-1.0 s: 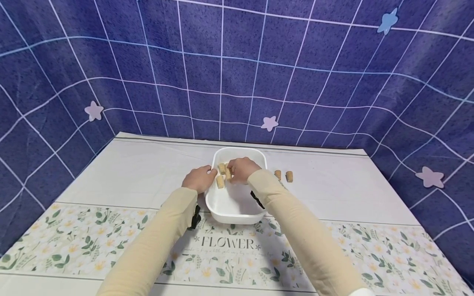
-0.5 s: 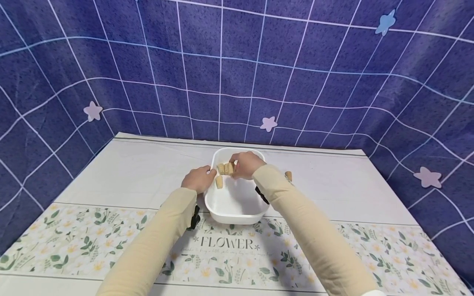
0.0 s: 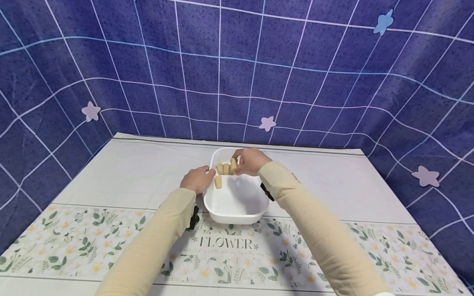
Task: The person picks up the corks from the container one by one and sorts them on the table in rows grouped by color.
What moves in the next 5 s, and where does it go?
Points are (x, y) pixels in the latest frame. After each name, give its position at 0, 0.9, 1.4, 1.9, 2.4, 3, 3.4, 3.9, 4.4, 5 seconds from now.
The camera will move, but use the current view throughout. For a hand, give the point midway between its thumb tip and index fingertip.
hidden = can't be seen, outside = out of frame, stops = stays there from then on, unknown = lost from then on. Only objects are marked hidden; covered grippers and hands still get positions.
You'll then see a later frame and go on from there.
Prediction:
light tan cork: (233, 164) (260, 154) (272, 161) (275, 170) (278, 181) (277, 188) stops
right hand: (228, 166) (255, 157) (266, 163) (270, 174) (273, 184) (273, 190) stops

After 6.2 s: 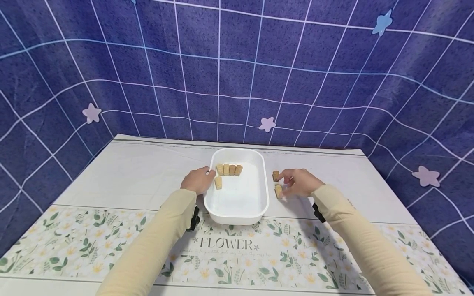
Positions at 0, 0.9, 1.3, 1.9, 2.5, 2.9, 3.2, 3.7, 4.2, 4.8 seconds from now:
light tan cork: (218, 183) (218, 183) (218, 183) (218, 183) (218, 183) (218, 183) (218, 183) (218, 182) (218, 180) (223, 168)
right hand: (274, 187) (265, 165) (249, 165) (226, 170) (218, 177) (216, 180) (215, 182) (215, 183) (215, 182) (220, 171)

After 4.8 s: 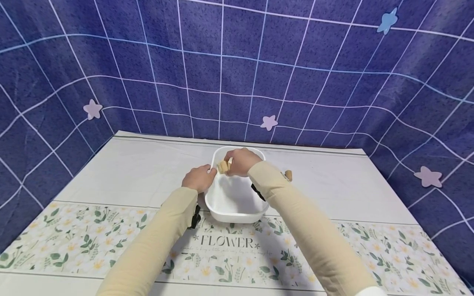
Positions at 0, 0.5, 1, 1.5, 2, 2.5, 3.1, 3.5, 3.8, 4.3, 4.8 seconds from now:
light tan cork: (224, 166) (231, 162) (244, 156) (264, 154) (280, 162) (289, 174) (292, 188) stops
right hand: (221, 169) (227, 165) (240, 159) (261, 157) (277, 164) (286, 176) (288, 190) stops

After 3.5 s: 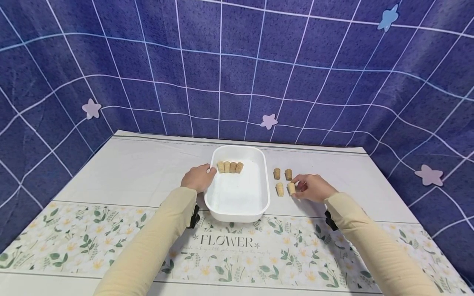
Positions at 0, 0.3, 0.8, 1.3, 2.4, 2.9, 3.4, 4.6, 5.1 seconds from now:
right hand: (287, 190) (287, 190) (288, 191) (288, 192) (274, 167) (250, 162) (238, 160) (235, 171) (235, 171)

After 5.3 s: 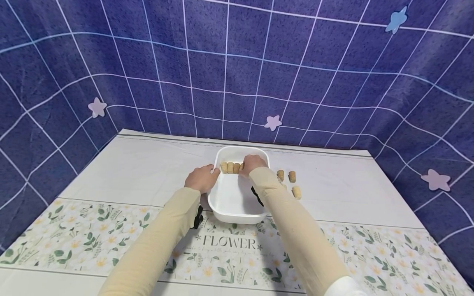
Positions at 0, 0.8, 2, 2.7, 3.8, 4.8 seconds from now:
brown cork: (241, 168) (242, 161) (269, 155) (293, 160) (308, 175) (306, 178)
right hand: (239, 171) (239, 163) (264, 156) (288, 161) (303, 177) (301, 178)

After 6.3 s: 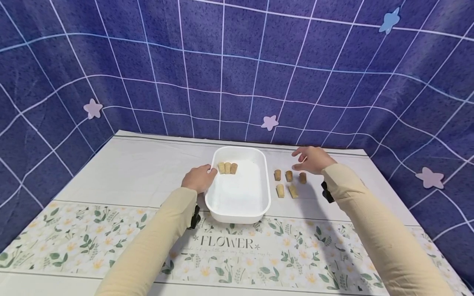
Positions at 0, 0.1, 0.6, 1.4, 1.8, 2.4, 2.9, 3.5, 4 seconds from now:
brown cork: (233, 168) (233, 168) (233, 168) (233, 168) (233, 168) (233, 167) (233, 168) (232, 162) (234, 156)
right hand: (287, 162) (284, 161) (265, 157) (233, 160) (232, 163) (230, 167) (230, 171) (229, 164) (230, 157)

